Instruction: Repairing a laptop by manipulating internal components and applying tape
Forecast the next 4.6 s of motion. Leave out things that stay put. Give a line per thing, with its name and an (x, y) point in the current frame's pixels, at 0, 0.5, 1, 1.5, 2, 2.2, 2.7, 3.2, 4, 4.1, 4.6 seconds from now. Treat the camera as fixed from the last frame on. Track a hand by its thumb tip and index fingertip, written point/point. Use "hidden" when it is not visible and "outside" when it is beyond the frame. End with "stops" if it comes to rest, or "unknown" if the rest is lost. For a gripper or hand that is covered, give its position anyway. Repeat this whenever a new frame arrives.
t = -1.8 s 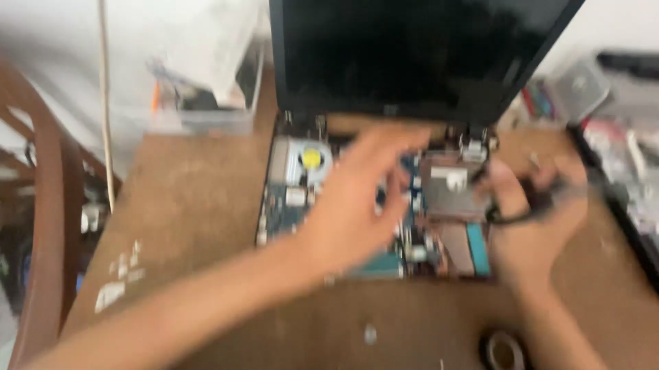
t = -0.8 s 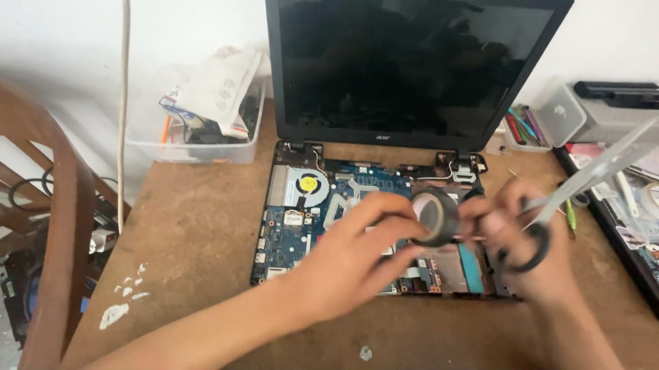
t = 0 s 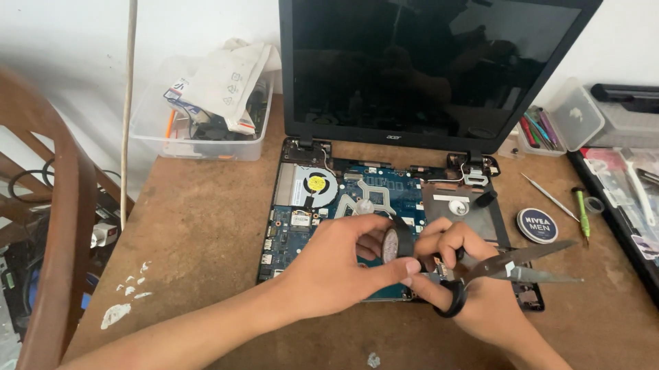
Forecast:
black tape roll: (397, 245) (396, 244) (400, 248) (378, 242) (385, 270) (387, 275) (389, 281) (368, 263) (367, 317) (367, 325) (384, 337)
black-handled scissors: (494, 267) (495, 257) (497, 261) (493, 287) (461, 280) (453, 282) (447, 284) (470, 275) (388, 356) (384, 355) (402, 361)
small piece of black tape: hidden hidden hidden hidden (416, 222) (422, 228) (425, 234) (410, 203) (390, 196) (392, 203) (412, 219)
left hand: (418, 264)/(402, 252) (409, 259)/(394, 202) (412, 267)/(423, 223) (397, 265)/(411, 215) (403, 290)/(427, 238) (406, 297)/(432, 246) (410, 306)/(436, 253) (388, 287)/(410, 193) (392, 298)/(397, 171) (393, 305)/(399, 179) (411, 337)/(411, 200)
right hand: (410, 273)/(455, 266) (406, 270)/(452, 267) (407, 276)/(454, 269) (469, 328)/(491, 304) (457, 339)/(466, 318) (455, 345)/(463, 323) (449, 346)/(468, 328) (485, 312)/(481, 287) (425, 365)/(431, 361) (435, 366)/(424, 367) (431, 225)/(423, 220)

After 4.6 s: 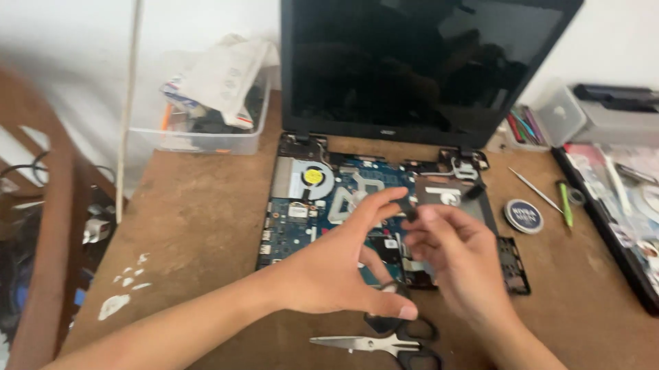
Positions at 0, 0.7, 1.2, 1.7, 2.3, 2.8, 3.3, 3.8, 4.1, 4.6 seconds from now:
black tape roll: (385, 311) (417, 321) (440, 296) (433, 290) (433, 292) (434, 291) (434, 291) (434, 287) stops
small piece of black tape: (408, 209) (462, 221) (523, 209) (524, 208) (522, 208) (521, 208) (523, 207) stops
left hand: (410, 313)/(406, 190) (436, 367)/(449, 234) (456, 342)/(459, 233) (446, 338)/(450, 232) (442, 341)/(448, 231) (441, 341)/(447, 229) (436, 336)/(447, 226) (433, 332)/(443, 218) stops
right hand: (425, 215)/(417, 211) (483, 229)/(470, 236) (538, 209)/(529, 215) (540, 209)/(531, 214) (530, 210)/(528, 212) (522, 212)/(529, 211) (521, 200)/(538, 204) (530, 206)/(539, 204) (542, 193)/(550, 210) (543, 211)/(544, 219)

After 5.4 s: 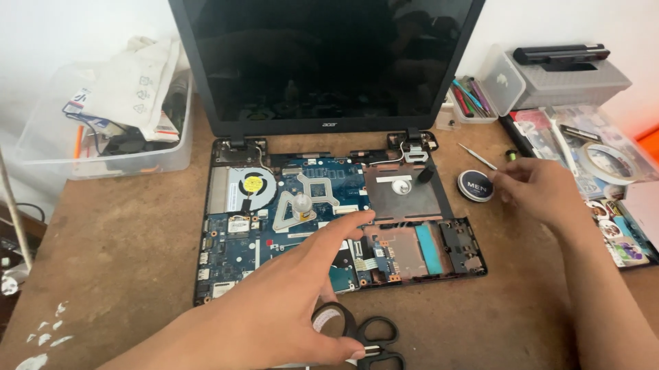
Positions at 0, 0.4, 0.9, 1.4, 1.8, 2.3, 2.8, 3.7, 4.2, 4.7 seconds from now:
black tape roll: (333, 322) (340, 282) (343, 277) (457, 176) (513, 165) (502, 168) (481, 174) stops
round Nivea Men tin: (476, 186) (474, 187) (474, 187) (474, 187) (474, 187) (482, 182) (311, 299) (302, 284) stops
small piece of black tape: (476, 180) (472, 180) (472, 180) (472, 180) (472, 180) (482, 174) (308, 291) (310, 276) (315, 286) (304, 289)
left hand: (365, 353)/(372, 211) (368, 307)/(353, 200) (366, 313)/(349, 237) (346, 318)/(338, 259) (242, 267)/(228, 234) (259, 283)/(245, 248) (311, 333)/(303, 258) (303, 305)/(301, 267) (306, 300)/(304, 258) (304, 304)/(303, 257)
right hand: (492, 177)/(494, 182) (477, 184)/(474, 177) (365, 309)/(369, 278) (455, 198)/(450, 180) (511, 178)/(515, 162) (478, 202)/(482, 164) (334, 328)/(334, 263) (334, 269)/(341, 274) (340, 290)/(348, 293) (338, 281)/(341, 258)

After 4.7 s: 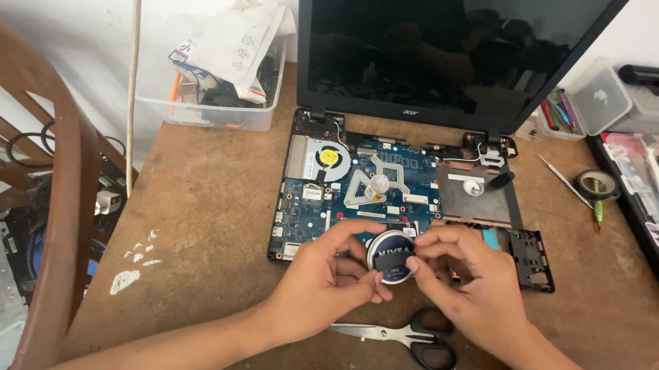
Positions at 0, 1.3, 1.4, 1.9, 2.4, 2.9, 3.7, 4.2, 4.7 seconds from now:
round Nivea Men tin: (392, 257) (392, 261) (392, 263) (391, 265) (396, 279) (397, 276) (392, 285) (394, 279) (399, 262)
small piece of black tape: (391, 262) (394, 258) (395, 260) (395, 259) (394, 272) (396, 267) (392, 276) (395, 272) (398, 255)
left hand: (381, 277)/(385, 234) (384, 267)/(391, 242) (385, 268)/(393, 244) (384, 272)/(392, 248) (387, 283)/(399, 259) (396, 269)/(399, 251) (393, 271)/(396, 257) (385, 263)/(400, 244) (383, 253)/(408, 223)
right hand: (413, 264)/(420, 242) (409, 265)/(413, 251) (404, 265)/(412, 253) (403, 261)/(409, 266) (400, 273)/(400, 259) (408, 266)/(400, 255) (402, 275)/(390, 257) (413, 262)/(392, 254) (411, 254)/(395, 236)

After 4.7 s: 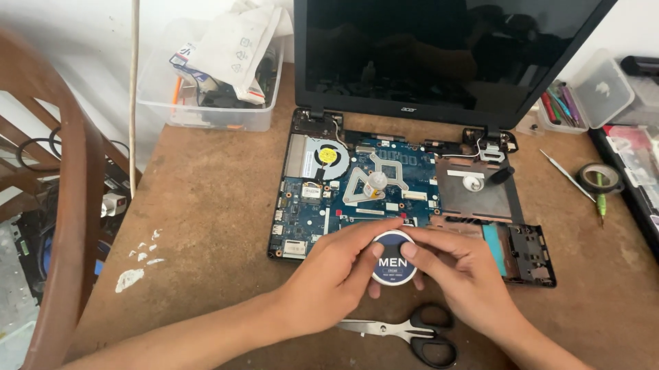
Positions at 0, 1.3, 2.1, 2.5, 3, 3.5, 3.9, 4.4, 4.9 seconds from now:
black-handled scissors: (396, 330) (396, 330) (396, 330) (396, 330) (397, 341) (443, 337) (454, 329) stops
round Nivea Men tin: (393, 258) (606, 170) (567, 143) stops
small piece of black tape: (392, 251) (609, 162) (567, 137) stops
teal hard drive in metal caddy: (374, 232) (374, 232) (374, 232) (374, 232) (374, 232) (379, 246) (386, 238) (393, 250) (402, 306)
left hand: (378, 250)/(403, 220) (283, 182)/(289, 183) (289, 190)/(294, 193) (294, 187)/(296, 189) (358, 264)/(349, 204) (378, 282)/(368, 213) (385, 279)/(374, 208) (387, 280)/(390, 231) (400, 324)/(419, 293)
right hand: (408, 251)/(392, 233) (624, 171)/(620, 170) (626, 131)/(618, 131) (449, 334)/(419, 298) (392, 347)/(411, 340) (438, 348)/(432, 324) (448, 284)/(440, 219) (437, 274)/(440, 231) (433, 296)/(417, 270)

